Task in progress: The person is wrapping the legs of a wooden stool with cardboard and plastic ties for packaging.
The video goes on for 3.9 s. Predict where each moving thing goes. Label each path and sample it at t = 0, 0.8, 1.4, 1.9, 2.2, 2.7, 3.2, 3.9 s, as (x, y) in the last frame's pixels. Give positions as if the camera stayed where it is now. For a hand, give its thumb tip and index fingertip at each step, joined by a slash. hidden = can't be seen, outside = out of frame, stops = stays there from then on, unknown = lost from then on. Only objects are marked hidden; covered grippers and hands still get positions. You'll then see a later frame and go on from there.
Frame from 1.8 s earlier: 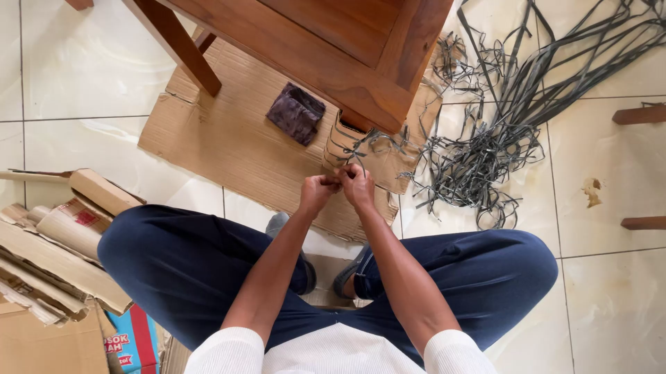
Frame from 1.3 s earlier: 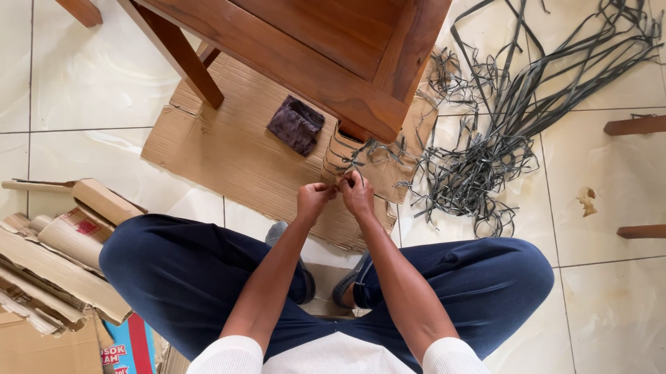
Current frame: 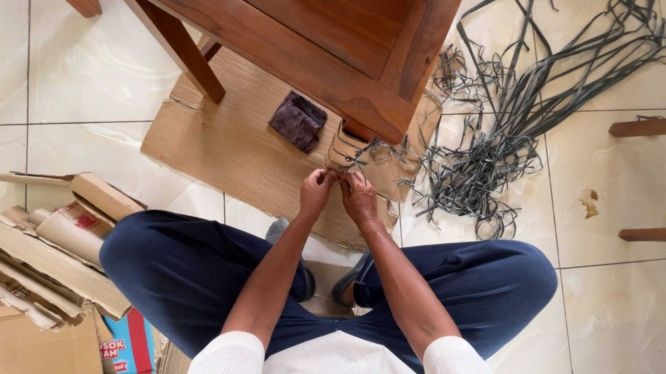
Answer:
right hand: (342, 179)/(342, 177) (344, 177)/(344, 171) (343, 184)/(340, 177) (351, 174)/(354, 172) (354, 170)/(357, 169) (356, 171)/(360, 169) (345, 180)/(346, 181) (343, 182)/(342, 175)

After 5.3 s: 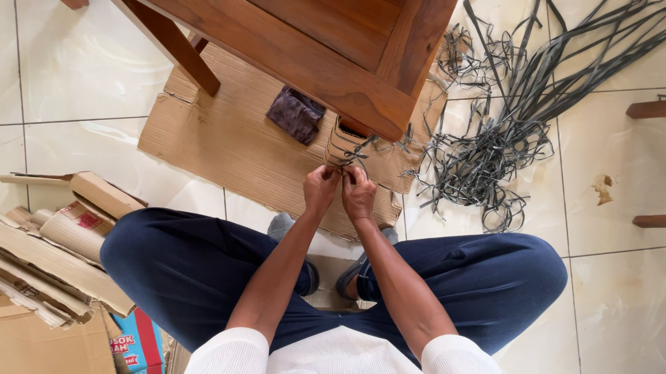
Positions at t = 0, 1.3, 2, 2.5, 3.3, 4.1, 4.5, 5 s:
right hand: (345, 171)/(346, 168) (345, 173)/(346, 171) (348, 179)/(350, 176) (344, 173)/(347, 169) (344, 175)/(348, 175) (342, 179)/(346, 181) (350, 190)/(352, 189) (363, 184)/(365, 183)

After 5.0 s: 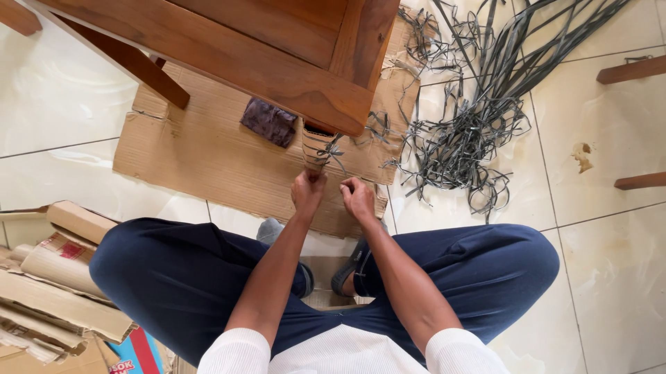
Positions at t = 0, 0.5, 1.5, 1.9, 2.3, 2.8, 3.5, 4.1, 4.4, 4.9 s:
short grey plastic tie: (375, 128) (383, 122) (359, 172) (340, 197) (336, 182) (353, 170) (344, 163) (304, 155) (301, 163) (301, 165)
left hand: (326, 174)/(321, 173) (337, 202)/(333, 201) (341, 198)/(336, 182) (338, 194)/(341, 184) (315, 184)/(315, 182) (299, 151)/(298, 142) (307, 143)/(310, 138) (300, 161)/(300, 157) (301, 172)/(298, 159) (302, 174)/(303, 155)
right hand: (342, 185)/(344, 183) (383, 155)/(388, 144) (358, 174)/(360, 172) (344, 193)/(343, 193) (359, 174)/(363, 179) (369, 141)/(367, 143) (352, 137)/(354, 131) (340, 164)/(338, 163) (341, 168)/(338, 159) (340, 170)/(335, 162)

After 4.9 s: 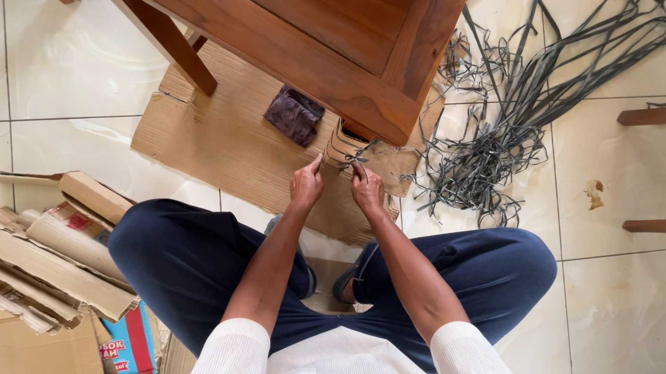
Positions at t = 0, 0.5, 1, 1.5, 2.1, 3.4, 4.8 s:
short grey plastic tie: (327, 161) (336, 167) (338, 174) (337, 176) (335, 175) (333, 185) (337, 179)
left hand: (318, 171)/(322, 152) (322, 172)/(322, 171) (336, 177)/(335, 182) (338, 183)/(335, 186) (336, 186)/(338, 188) (325, 203)/(329, 200) (336, 189)/(336, 181)
right hand: (356, 172)/(352, 163) (353, 180)/(352, 175) (342, 188)/(343, 188) (337, 197)/(335, 193) (334, 179)/(339, 180) (341, 187)/(337, 180) (341, 180)/(343, 178)

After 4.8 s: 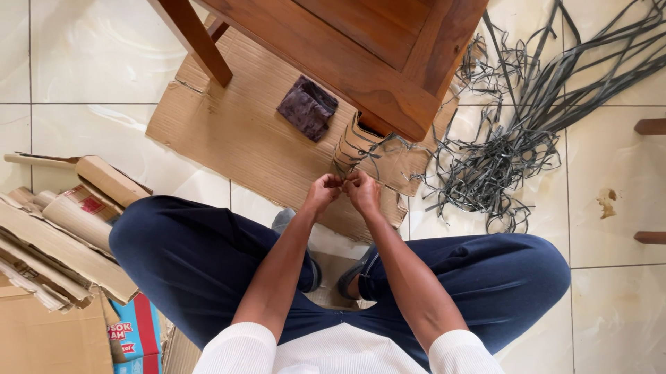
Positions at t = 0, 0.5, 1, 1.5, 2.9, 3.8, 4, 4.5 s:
left hand: (341, 189)/(341, 180) (335, 189)/(335, 184) (333, 185)/(329, 184) (327, 179)/(324, 180) (337, 184)/(340, 182) (339, 176)/(338, 178) stops
right hand: (347, 180)/(348, 178) (343, 187)/(339, 182) (350, 182)/(351, 181) (364, 172)/(366, 172) (350, 184)/(344, 176) (348, 179)/(346, 182) (349, 177)/(352, 177) (347, 181)/(346, 176)

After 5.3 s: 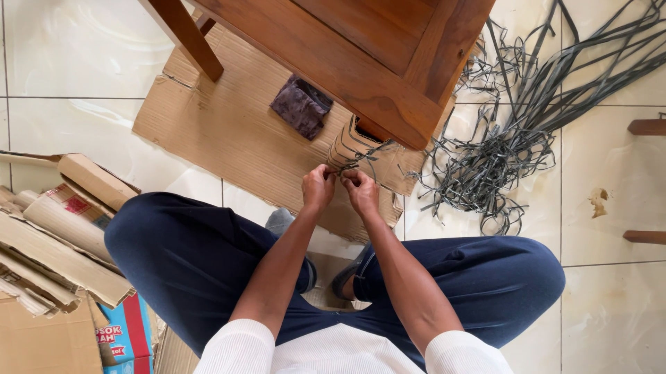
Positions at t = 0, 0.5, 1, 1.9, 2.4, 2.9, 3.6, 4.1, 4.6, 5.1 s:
short grey plastic tie: (338, 171) (342, 169) (342, 168) (350, 165) (346, 159) stops
left hand: (334, 172)/(333, 169) (327, 164)/(328, 163) (330, 166)/(328, 164) (335, 168)/(328, 165) (341, 199)/(335, 171) (341, 200)/(337, 172) (346, 190)/(340, 177) (290, 79)/(291, 73) outside outside
right hand: (344, 178)/(346, 174) (358, 171)/(361, 173) (352, 178)/(356, 179) (376, 172)/(380, 167) (364, 139)/(367, 122) (399, 156)/(408, 134) (411, 177)/(423, 179) (448, 111)/(456, 76) (399, 101)/(452, 77) (406, 106)/(454, 69)

